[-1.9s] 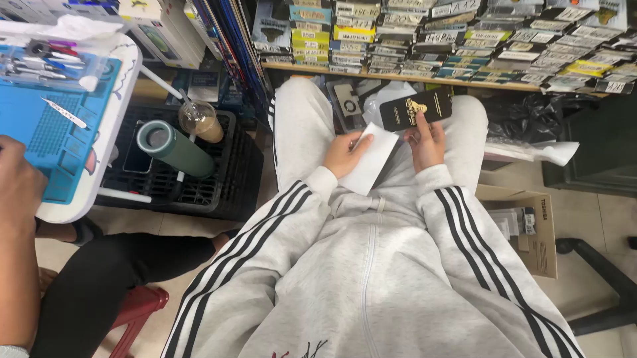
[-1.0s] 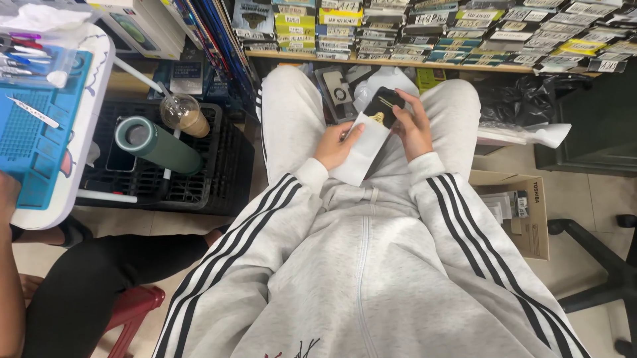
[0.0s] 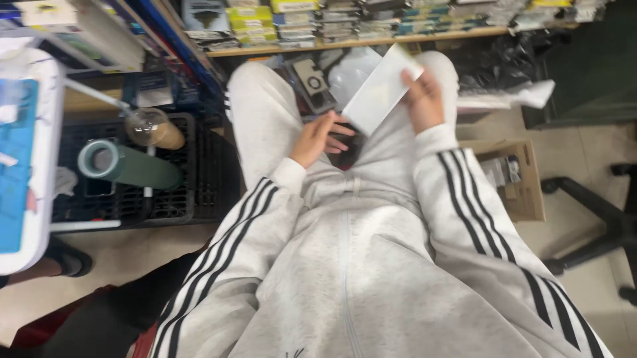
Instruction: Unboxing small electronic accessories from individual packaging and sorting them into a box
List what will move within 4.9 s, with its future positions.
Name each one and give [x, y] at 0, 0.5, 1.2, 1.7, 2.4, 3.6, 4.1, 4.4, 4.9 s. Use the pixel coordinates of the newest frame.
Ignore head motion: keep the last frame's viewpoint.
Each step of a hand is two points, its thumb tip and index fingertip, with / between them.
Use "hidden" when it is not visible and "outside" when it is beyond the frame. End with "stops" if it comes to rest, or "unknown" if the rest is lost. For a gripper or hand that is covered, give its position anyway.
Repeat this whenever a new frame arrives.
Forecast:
white paper sleeve: [382, 91] [501, 165] hidden hidden hidden hidden hidden hidden hidden
stack of white sleeves: [494, 172] [494, 172] [494, 172] [485, 170] [481, 170] [417, 94] outside outside [325, 61]
holographic anti-static screen protector box: [512, 169] [512, 169] [512, 169] [512, 169] [512, 169] hidden hidden hidden [499, 165]
left hand: [332, 111]/[347, 122] [343, 130]/[348, 134] [347, 134]/[347, 138] [349, 136]/[349, 139] [348, 137]/[346, 141] [317, 81]/[348, 95] [339, 101]/[365, 120] [341, 119]/[367, 128] [334, 115]/[325, 96]
right hand: [404, 73]/[405, 69] [520, 167]/[524, 166] [480, 190]/[504, 182] [476, 189]/[495, 184] [464, 187]/[495, 183] [482, 117]/[484, 135] [342, 105]/[344, 109] [367, 84]/[364, 82] [507, 177]/[507, 179]

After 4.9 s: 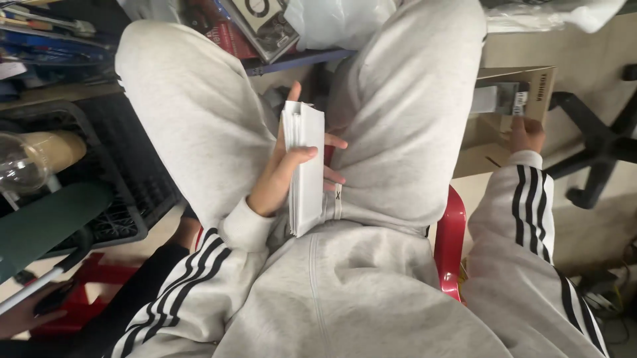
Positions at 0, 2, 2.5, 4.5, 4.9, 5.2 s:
stack of white sleeves: [305, 167] [316, 161] [322, 174] [315, 143] [318, 178] [289, 150]
white paper sleeve: [485, 100] [497, 104] hidden hidden hidden hidden
holographic anti-static screen protector box: [513, 99] hidden hidden hidden [347, 203] [347, 220]
left hand: [317, 150]/[296, 88] [319, 139]/[331, 100] [280, 116]/[368, 134] [319, 130]/[312, 76] [351, 199]/[317, 117] [315, 144]/[276, 98]
right hand: [518, 119]/[516, 118] [552, 100]/[552, 70] [410, 122]/[423, 100] [489, 80]/[507, 63] [335, 207]/[319, 193] [338, 241]/[353, 199]

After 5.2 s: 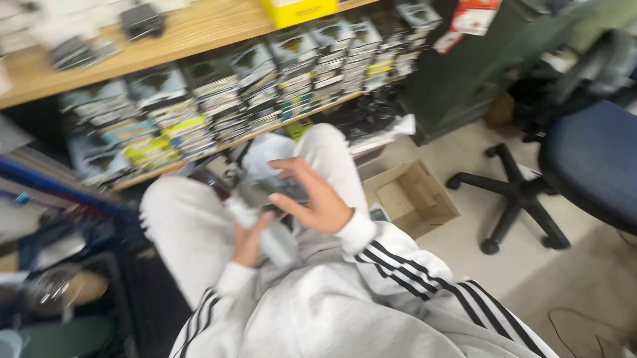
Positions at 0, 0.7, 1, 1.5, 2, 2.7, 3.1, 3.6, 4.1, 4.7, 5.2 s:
stack of white sleeves: [263, 232] [224, 221] [198, 225] [192, 215] [189, 215] [208, 202] hidden hidden hidden hidden hidden
holographic anti-static screen protector box: [274, 191] [276, 193] [266, 221] [251, 224] [254, 236] [247, 220] [254, 206] [248, 209] [244, 207] [245, 206] [193, 203]
left hand: [272, 210]/[248, 203] [190, 209]/[217, 189] [148, 213]/[166, 190] [159, 210]/[149, 197] [171, 203]/[151, 189] [220, 196]/[199, 176] [225, 195]/[234, 182] [220, 203]/[222, 180] [216, 206]/[212, 178] [211, 201]/[218, 176] [174, 207]/[160, 186]
right hand: [271, 199]/[266, 169] [291, 218]/[279, 173] [276, 242]/[252, 198] [267, 244]/[242, 198] [262, 249]/[241, 210] [258, 240]/[241, 197] [261, 231]/[248, 187] [255, 234]/[245, 191] [254, 231]/[246, 187] [249, 231]/[240, 186] [212, 227]/[188, 185]

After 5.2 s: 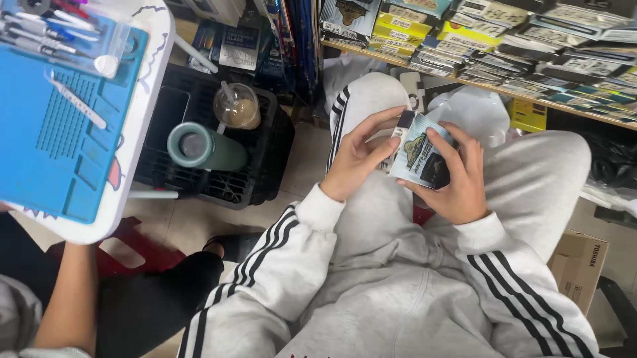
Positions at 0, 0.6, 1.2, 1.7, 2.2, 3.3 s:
holographic anti-static screen protector box: [423, 154] [354, 85] [333, 49] [340, 35] [347, 37] [348, 1]
left hand: [398, 140]/[402, 106] [319, 106]/[317, 100] [311, 88]/[308, 82] [321, 70]/[316, 58] [331, 82]/[326, 65] [397, 78]/[395, 85]
right hand: [400, 177]/[429, 128] [376, 131]/[398, 100] [369, 138]/[375, 117] [368, 137]/[374, 117] [368, 135]/[372, 116] [533, 109]/[534, 101]

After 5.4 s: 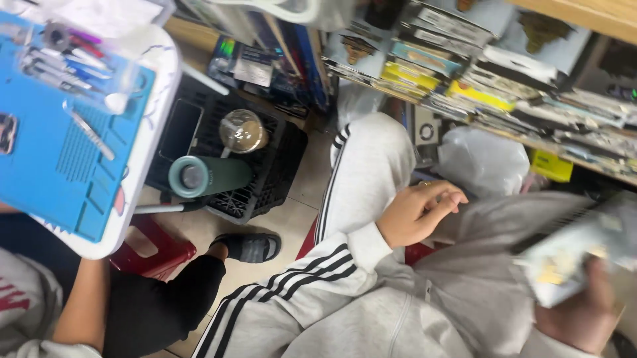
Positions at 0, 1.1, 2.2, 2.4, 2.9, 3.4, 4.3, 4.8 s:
holographic anti-static screen protector box: [575, 254] [441, 194] [460, 180] [465, 180] [462, 178] [467, 179] [475, 182] [500, 195]
left hand: [455, 198]/[463, 205] [344, 145]/[338, 139] [432, 196]/[416, 157] [438, 196]/[429, 168] [436, 201]/[428, 167] [435, 201]/[429, 166] [428, 202]/[428, 168] [432, 199]/[429, 187]
right hand: [595, 266]/[592, 234] [455, 192]/[451, 187] [479, 187]/[468, 177] [480, 185]/[468, 174] [478, 181]/[461, 170] [479, 183]/[466, 171] [486, 188]/[483, 177] [503, 208]/[518, 192]

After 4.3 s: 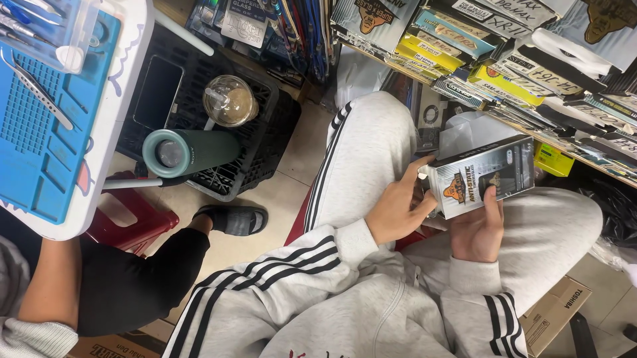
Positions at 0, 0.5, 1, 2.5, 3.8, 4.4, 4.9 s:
holographic anti-static screen protector box: [482, 177] [508, 193] [504, 214] [536, 250] [606, 260] outside [506, 301]
stack of white sleeves: hidden hidden hidden [448, 210] [474, 209] [416, 221] [398, 181]
left hand: [430, 195]/[433, 158] [435, 192]/[433, 179] [434, 179]/[430, 172] [450, 197]/[452, 208] [455, 200]/[448, 169] [411, 196]/[410, 177] [424, 156]/[396, 154]
right hand: [492, 184]/[490, 171] [509, 207]/[524, 190] [479, 225]/[537, 226] [539, 249]/[579, 211] outside outside [513, 296]/[508, 295]

